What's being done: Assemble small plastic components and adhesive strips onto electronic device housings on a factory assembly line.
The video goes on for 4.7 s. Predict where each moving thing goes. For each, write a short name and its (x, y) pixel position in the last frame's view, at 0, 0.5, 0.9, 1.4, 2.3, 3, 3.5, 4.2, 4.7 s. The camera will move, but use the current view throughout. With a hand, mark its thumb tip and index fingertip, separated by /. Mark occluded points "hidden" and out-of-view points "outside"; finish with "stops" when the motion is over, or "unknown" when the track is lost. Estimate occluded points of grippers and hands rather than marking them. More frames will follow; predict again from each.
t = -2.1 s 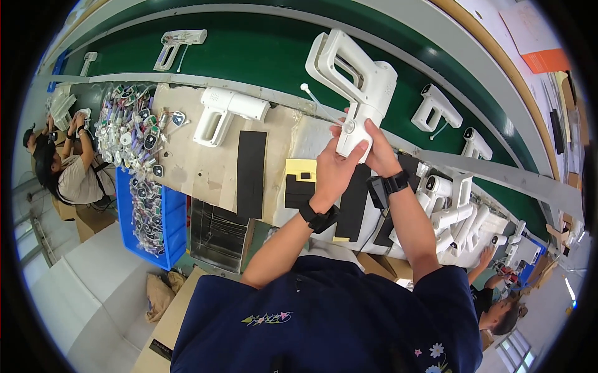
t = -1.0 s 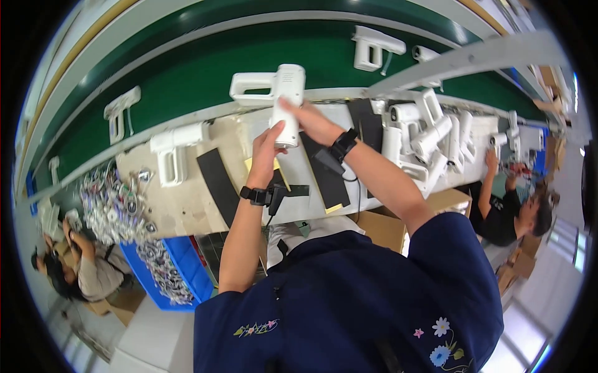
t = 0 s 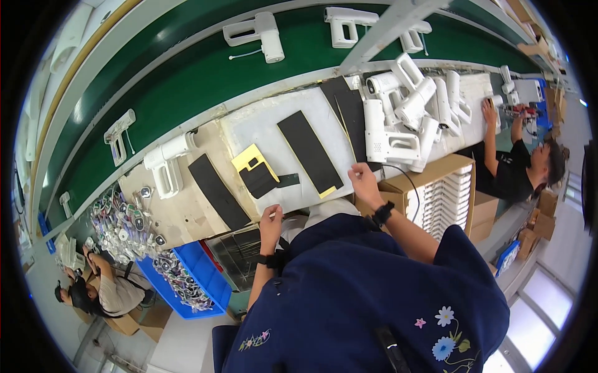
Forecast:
left hand: (281, 209)/(279, 207) (264, 243)/(265, 239) (255, 251)/(258, 248) (295, 274)/(295, 274) (276, 271)/(278, 270) (269, 266)/(268, 263) (274, 258)/(274, 256) (279, 253)/(276, 250) (278, 252)/(277, 250)
right hand: (349, 172)/(354, 166) (341, 218)/(340, 215) (334, 218)/(334, 215) (300, 174)/(294, 177) (275, 250)/(281, 251) (256, 219)/(251, 206) (246, 239)/(246, 230) (250, 231)/(251, 219) (253, 236)/(249, 225)

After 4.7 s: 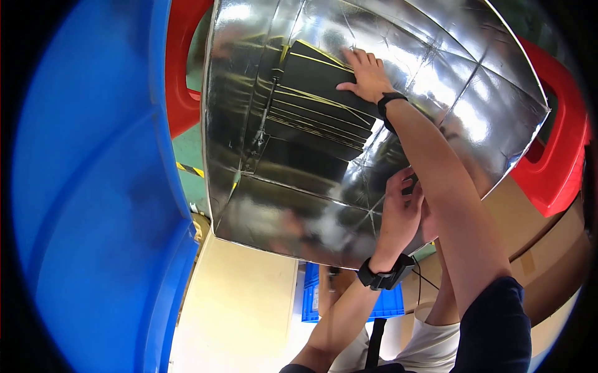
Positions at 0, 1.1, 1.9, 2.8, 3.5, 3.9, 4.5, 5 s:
stack of black foam strips: (322, 103) (316, 138) (307, 130) (328, 129) (320, 130) hidden hidden hidden
left hand: (420, 186)/(410, 171) (433, 195)/(426, 183) (307, 138)/(307, 156) (308, 173)/(301, 159) (299, 120)/(296, 132) unknown
right hand: (335, 85)/(346, 56) (318, 153)/(317, 128) (312, 143)/(313, 122) (325, 111)/(331, 96) (341, 111)/(336, 119) unknown

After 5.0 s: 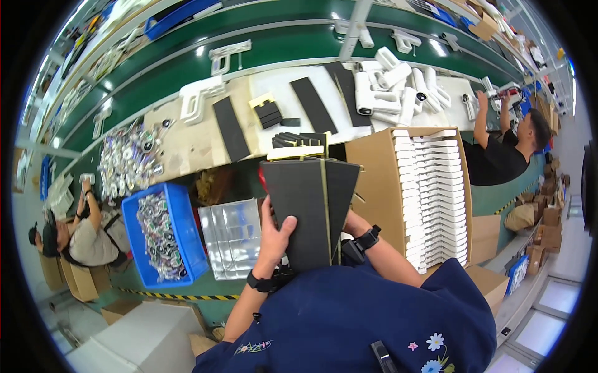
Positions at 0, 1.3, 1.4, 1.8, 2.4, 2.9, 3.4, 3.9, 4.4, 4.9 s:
stack of black foam strips: (310, 203) (331, 88) (334, 89) (340, 82) (349, 88) (358, 85) (359, 84) (357, 86) (352, 81) (352, 81)
white assembled spray gun: (367, 96) (367, 96) (367, 96) (367, 96) (387, 102) (397, 112) (393, 107) stops
left hand: (294, 214)/(275, 192) (327, 70)/(317, 87) (328, 71)/(317, 88) (328, 67)/(331, 82) (339, 75)/(323, 86) (362, 86)/(333, 86) (355, 82)/(323, 89) (345, 83)/(332, 88) (274, 160)/(276, 164) (240, 148)/(237, 148)

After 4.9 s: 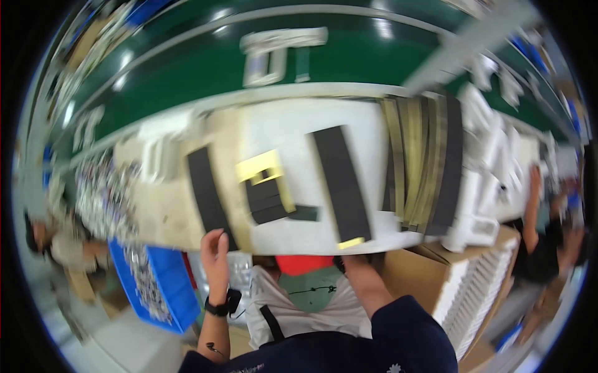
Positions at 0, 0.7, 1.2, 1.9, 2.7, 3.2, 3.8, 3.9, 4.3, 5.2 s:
yellow-backed sheet of black foam pads: (265, 188) (266, 190) (272, 182) (276, 214) (283, 102) (282, 113) (256, 137) (253, 142) (238, 147) (233, 138)
small black foam pad: (263, 174) (266, 173) (276, 165) (256, 262) (248, 55) (286, 31) (197, 68) stops
small black foam pad: (253, 178) (252, 186) (260, 168) (265, 184) (272, 88) (277, 99) (247, 121) (244, 124) (228, 125) (227, 122)
left hand: (225, 240)/(222, 234) (273, 206)/(246, 181) (268, 179)/(256, 155) (273, 202)/(256, 174) (283, 92)/(266, 82) (281, 108)/(267, 107) (249, 128)/(242, 133) (243, 132)/(237, 138) (231, 133)/(228, 136) (243, 141)/(228, 129)
right hand: (336, 230)/(342, 225) (341, 239)/(342, 232) (339, 243)/(338, 235) (311, 239)/(310, 228) (310, 58)/(306, 52) (327, 37)/(325, 30) (306, 57)/(319, 64) (279, 57)/(294, 63) (234, 122)/(228, 115) (241, 125)/(232, 114)

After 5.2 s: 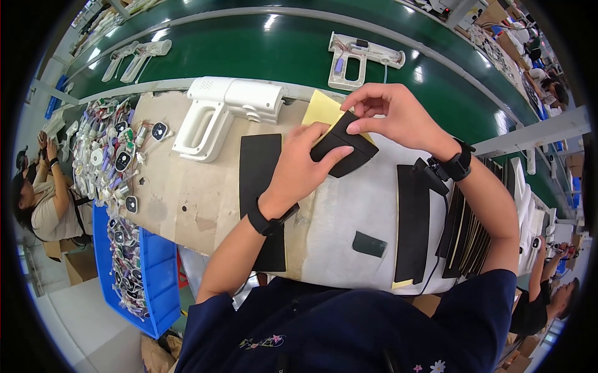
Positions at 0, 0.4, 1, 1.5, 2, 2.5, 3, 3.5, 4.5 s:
yellow-backed sheet of black foam pads: (342, 142) (346, 147) (345, 165) (342, 170) (343, 166) (339, 166) (339, 165) (337, 163) (346, 157)
small black foam pad: (349, 120) (346, 110) (359, 67) (365, 70) hidden hidden hidden hidden hidden
white housing cover half: (224, 101) (224, 101) (224, 101) (218, 99) (387, 39) (390, 61) (394, 67) (397, 73) (437, 86)
left hand: (347, 150)/(331, 128) (352, 143)/(346, 121) (343, 147)/(338, 144) (341, 154)/(334, 148) (342, 153)/(335, 147) (338, 153)/(331, 148) (337, 153)/(329, 150) (336, 151)/(329, 149) (340, 144)/(335, 136)
right hand: (356, 131)/(349, 113) (357, 115)/(343, 102) (366, 72)/(355, 67) (248, 98)/(242, 78) (405, 50)/(393, 21) (409, 71)/(398, 45) (412, 77)/(402, 51) (412, 54)/(415, 61) (480, 338)/(483, 323)

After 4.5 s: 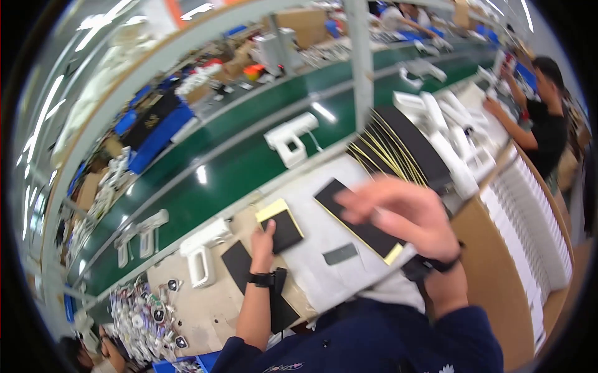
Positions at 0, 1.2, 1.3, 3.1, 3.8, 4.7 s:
yellow-backed sheet of black foam pads: (281, 227) (275, 255) (273, 255) (276, 269) (276, 247) (273, 246)
left hand: (269, 223)/(267, 222) (267, 246)/(262, 236) (267, 246)/(261, 237) (257, 248)/(250, 244) (267, 226)/(260, 225) (266, 227)/(256, 226)
right hand: (371, 214)/(352, 208) (382, 229)/(380, 226) (382, 232)/(380, 227) (354, 273)/(356, 243) (363, 259)/(363, 251) (365, 255)/(367, 253)

